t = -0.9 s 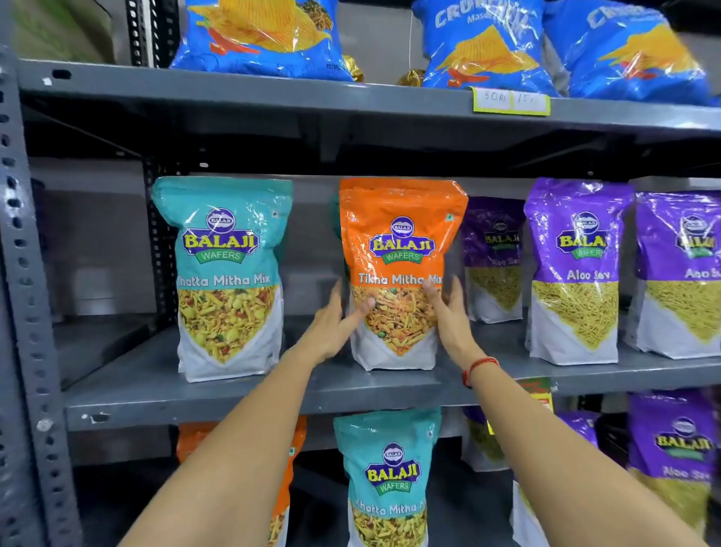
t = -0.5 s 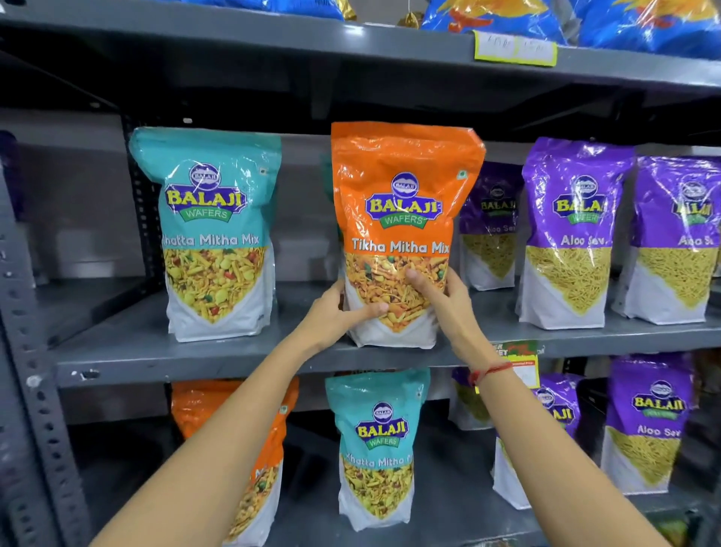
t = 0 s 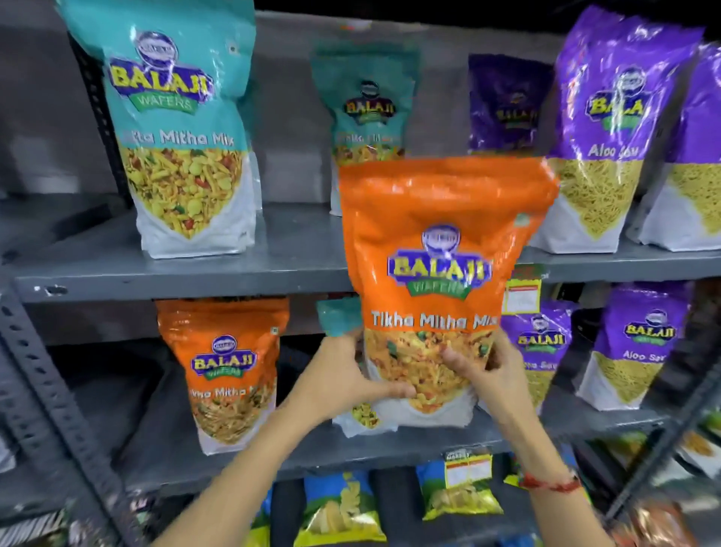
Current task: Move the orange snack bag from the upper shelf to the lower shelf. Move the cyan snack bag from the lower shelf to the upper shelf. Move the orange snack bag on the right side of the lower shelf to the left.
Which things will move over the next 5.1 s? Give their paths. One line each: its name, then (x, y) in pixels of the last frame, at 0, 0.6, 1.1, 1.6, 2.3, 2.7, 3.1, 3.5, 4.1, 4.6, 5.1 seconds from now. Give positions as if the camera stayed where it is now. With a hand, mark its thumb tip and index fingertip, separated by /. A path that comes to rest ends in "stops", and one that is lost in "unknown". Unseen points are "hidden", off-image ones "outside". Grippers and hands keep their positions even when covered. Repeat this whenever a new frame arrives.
orange Balaji Tikha Mitha Mix snack bag: (437, 293) (470, 379) stops
cyan Balaji Khatta Mitha Mix snack bag: (351, 367) (351, 367) (351, 367) (371, 361) (309, 348) (353, 115) (374, 112) (386, 133) (391, 133) (388, 159) (388, 159)
left hand: (419, 392)/(400, 337) (462, 434)/(435, 401) (393, 426)/(387, 412) (369, 415)/(344, 386) (303, 442)/(284, 389) (328, 244)/(300, 205) (362, 214)/(347, 186) (366, 248)/(343, 210) (361, 248)/(354, 220) (396, 315)/(396, 300) (443, 442)/(419, 412)
right hand: (438, 361)/(454, 326) (470, 412)/(478, 390) (432, 447)/(457, 433) (367, 429)/(391, 389) (325, 441)/(348, 377) (366, 260)/(392, 207) (396, 216)/(407, 178) (397, 232)/(408, 196) (401, 240)/(411, 206) (489, 293)/(502, 282) (458, 437)/(476, 400)

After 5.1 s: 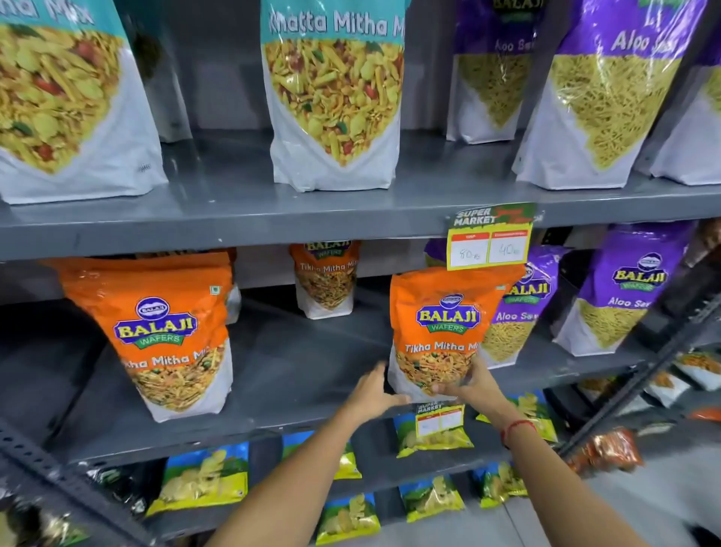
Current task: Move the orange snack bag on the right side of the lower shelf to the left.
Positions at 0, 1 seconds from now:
orange Balaji Tikha Mitha Mix snack bag: (442, 335) (342, 323)
left hand: (414, 399)/(390, 367) (319, 379)/(308, 360)
right hand: (429, 393)/(450, 353) (334, 378)/(359, 345)

